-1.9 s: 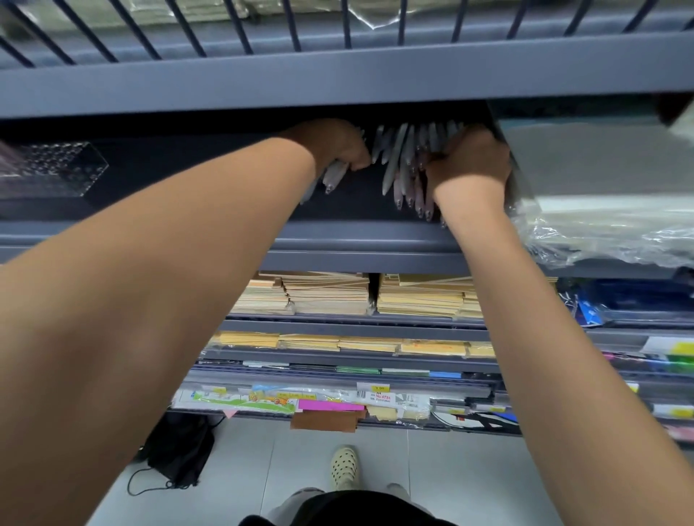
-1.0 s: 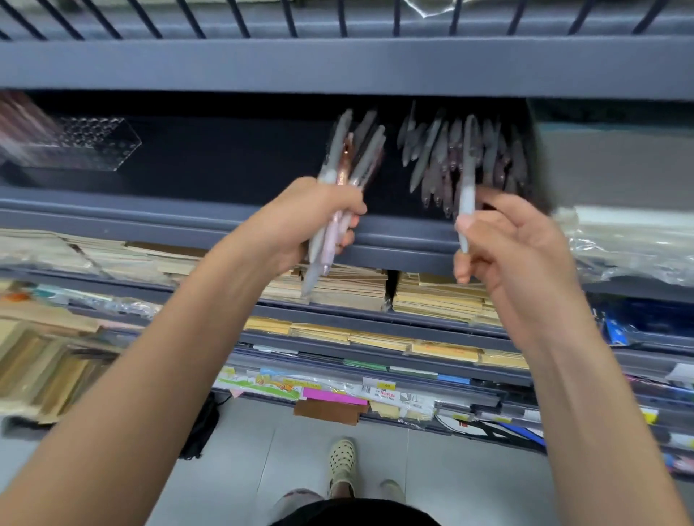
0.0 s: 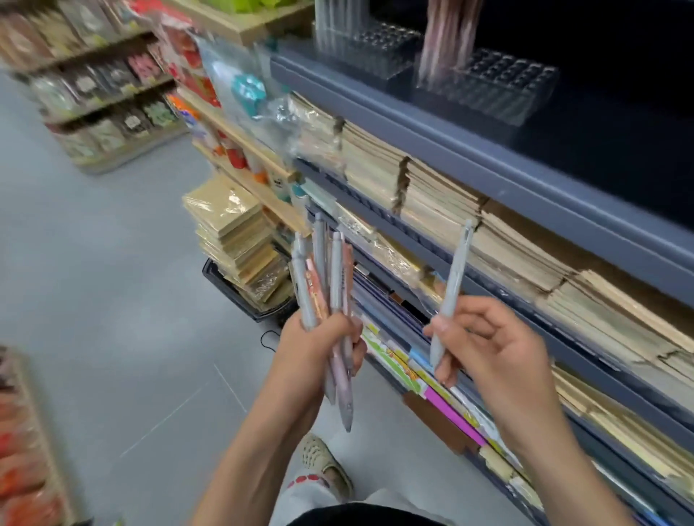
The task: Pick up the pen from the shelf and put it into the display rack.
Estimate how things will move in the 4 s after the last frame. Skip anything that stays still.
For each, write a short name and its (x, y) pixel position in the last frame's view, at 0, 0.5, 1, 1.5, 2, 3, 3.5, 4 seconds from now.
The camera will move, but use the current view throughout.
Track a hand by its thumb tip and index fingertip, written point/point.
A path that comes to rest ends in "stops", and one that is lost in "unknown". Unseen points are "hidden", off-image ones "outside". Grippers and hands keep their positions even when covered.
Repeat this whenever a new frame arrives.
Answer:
bunch of grey and pink pens: (327, 309) (259, 169) (262, 106) (264, 94) (250, 87) (253, 86) (256, 76) (296, 83)
grey pen: (452, 293) (350, 133) (329, 66) (348, 2) (348, 0) (352, 11) (342, 5) (342, 5)
pink pen: hidden hidden hidden hidden hidden (266, 82) (273, 72) (359, 53)
left hand: (360, 329)/(351, 317) (286, 192)/(278, 179) (274, 113)/(279, 109) (274, 103)/(278, 100) (253, 92)/(269, 99) (262, 97)/(267, 96) (266, 93)/(263, 92) (307, 93)/(316, 90)
right hand: (435, 323)/(436, 316) (343, 157)/(343, 157) (323, 86)/(321, 87) (345, 17)/(345, 12) (346, 7)/(353, 14) (347, 21)/(360, 30) (295, 26)/(298, 42) (378, 25)/(383, 27)

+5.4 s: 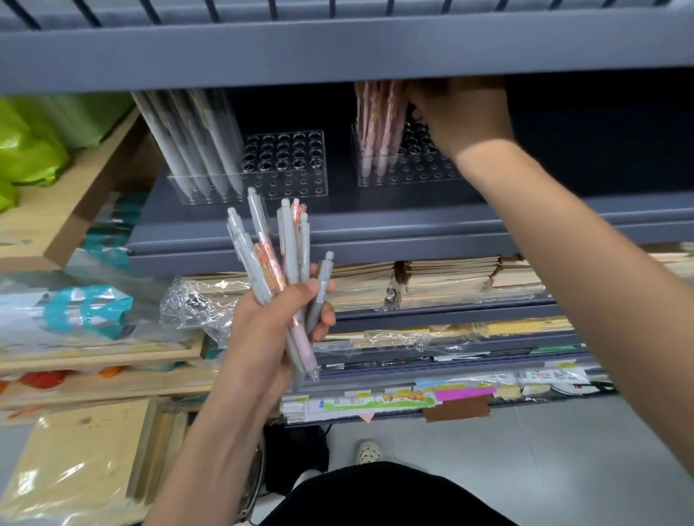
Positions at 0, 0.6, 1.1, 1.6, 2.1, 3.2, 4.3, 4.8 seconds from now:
bunch of grey and pink pens: (282, 277) (302, 275) (309, 271) (206, 285) (148, 302) (172, 266) (140, 298) (143, 297)
grey pen: (321, 291) (344, 292) (376, 236) (293, 118) (239, 127) (221, 120) hidden hidden
grey pen: hidden hidden (330, 255) (234, 273) (182, 286) (259, 160) (244, 136) (246, 126)
left hand: (324, 284)/(321, 271) (345, 279)/(340, 265) (348, 281)/(343, 268) (245, 289)/(230, 289) (185, 306)/(182, 298) (214, 263)/(214, 260) (175, 295)/(184, 281) (176, 293)/(192, 283)
right hand: (412, 74)/(413, 80) (359, 252)/(359, 252) (405, 182)/(395, 176) (313, 125)/(303, 121) (255, 98)/(263, 80) (292, 120)/(283, 117) (245, 110)/(253, 109) (250, 113)/(254, 112)

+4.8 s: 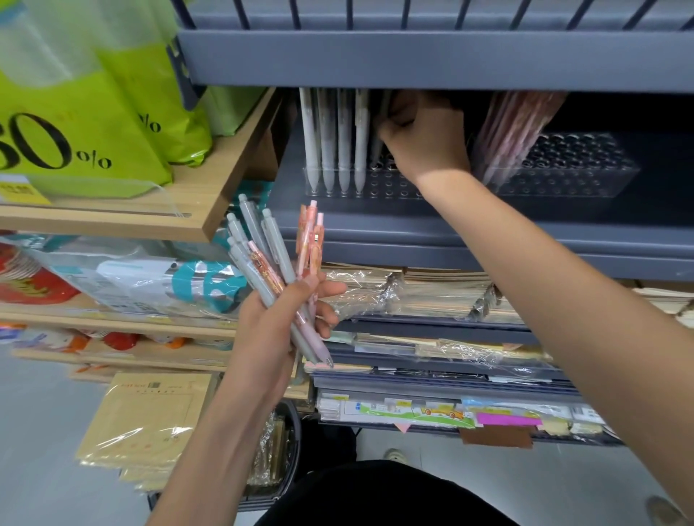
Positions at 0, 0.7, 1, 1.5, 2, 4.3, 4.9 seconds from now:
bunch of grey and pink pens: (282, 277) (363, 263) (409, 258) (433, 249) (437, 251) (278, 278) (426, 267)
pink pen: (316, 258) (411, 247) (489, 224) (618, 137) (543, 142) hidden (543, 140)
pink pen: (307, 241) (399, 227) (443, 228) (472, 215) (478, 215) (416, 116) (682, 122)
grey pen: hidden hidden hidden hidden hidden (299, 260) (451, 250)
pink pen: hidden hidden hidden hidden (441, 266) (289, 297) (437, 287)
left hand: (313, 277)/(321, 270) (401, 262)/(413, 256) (442, 265)/(461, 263) (462, 252)/(484, 256) (466, 250)/(485, 257) (311, 270)/(307, 281) (458, 259)/(461, 271)
right hand: (388, 115)/(387, 115) (419, 227)/(420, 226) (509, 194)/(514, 187) (632, 146)/(664, 114) (543, 136)/(554, 107) (457, 111)/(442, 120) outside

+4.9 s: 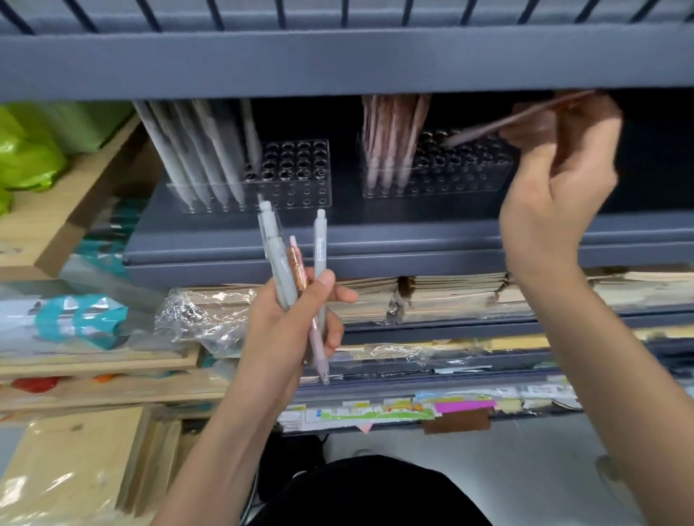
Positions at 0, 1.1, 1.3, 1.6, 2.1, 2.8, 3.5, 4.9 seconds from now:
bunch of grey and pink pens: (295, 284) (337, 261) (327, 266) (306, 273) (208, 294) (147, 309) (120, 319) (336, 283)
grey pen: (320, 262) (368, 245) (351, 249) (342, 259) (284, 245) (270, 132) (243, 144) (243, 144)
pink pen: (308, 304) (352, 282) (340, 289) (320, 297) (233, 311) (169, 322) (152, 335) (498, 129)
grey pen: hidden hidden hidden hidden hidden hidden (108, 284) (363, 247)
left hand: (329, 271)/(332, 284) (375, 252)/(367, 259) (364, 259)/(362, 276) (346, 276)/(346, 287) (248, 284)/(266, 287) (183, 305)/(180, 312) (149, 305)/(175, 315) (364, 280)/(380, 265)
right hand: (558, 125)/(571, 98) (432, 91)/(419, 101) (438, 99)/(435, 85) (374, 196)/(375, 209) (306, 191)/(289, 186) (296, 139)/(290, 126) (251, 131)/(258, 119) (508, 135)/(513, 124)

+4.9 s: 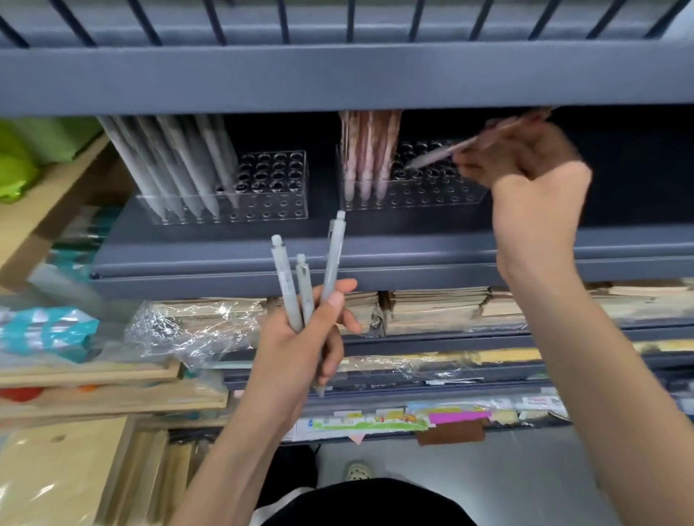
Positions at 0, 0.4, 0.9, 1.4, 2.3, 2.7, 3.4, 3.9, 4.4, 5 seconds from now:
bunch of grey and pink pens: (307, 298) (322, 292) (322, 292) (271, 303) (128, 315) (105, 323) (104, 334) (129, 322) hidden hidden
pink pen: (472, 142) (411, 138) hidden hidden hidden hidden hidden hidden hidden hidden
grey pen: (332, 262) (345, 252) (356, 247) (321, 263) (218, 234) (223, 149) (217, 161) (206, 164) stops
grey pen: (306, 298) (321, 286) (324, 289) (268, 295) (137, 305) (113, 324) (113, 339) (137, 327) (225, 248) (229, 134)
grey pen: (286, 284) (298, 274) (293, 276) (241, 281) (102, 294) (85, 303) (85, 314) (113, 303) (199, 285) (207, 278)
left hand: (335, 296)/(353, 280) (350, 281)/(361, 268) (346, 282)/(357, 284) (300, 295)/(319, 287) (166, 305)/(179, 290) (136, 316)/(141, 322) (115, 327)/(128, 331) (143, 315)/(155, 323) (207, 295)/(243, 302) (201, 288)/(232, 289)
right hand: (482, 149)/(487, 138) (445, 125)/(426, 122) (409, 119)/(399, 118) (423, 160)/(404, 145) (215, 222)/(215, 221) (224, 126)/(238, 130) (204, 154)/(232, 126) (177, 226)/(183, 240) (255, 194)/(256, 197) (277, 130)/(234, 118)

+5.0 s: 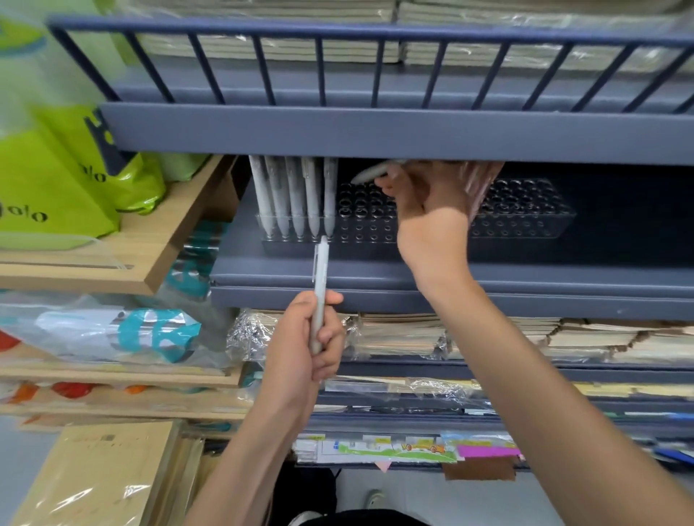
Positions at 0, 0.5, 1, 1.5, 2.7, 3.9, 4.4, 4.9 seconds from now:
grey pen: (376, 171) (345, 178) (344, 178) (344, 178) hidden hidden hidden hidden
grey pen: (319, 293) (302, 289) (311, 268) (354, 222) (350, 178) hidden hidden hidden
left hand: (312, 301)/(341, 304) (294, 293)/(329, 297) (303, 292)/(304, 272) (310, 275)/(315, 258) (303, 289)/(294, 260) (341, 414)/(361, 420) outside outside
right hand: (400, 168)/(380, 158) (364, 163)/(367, 169) (366, 163)/(364, 169) (365, 206)/(361, 205) (357, 140)/(372, 140) (536, 462)/(524, 460) outside outside

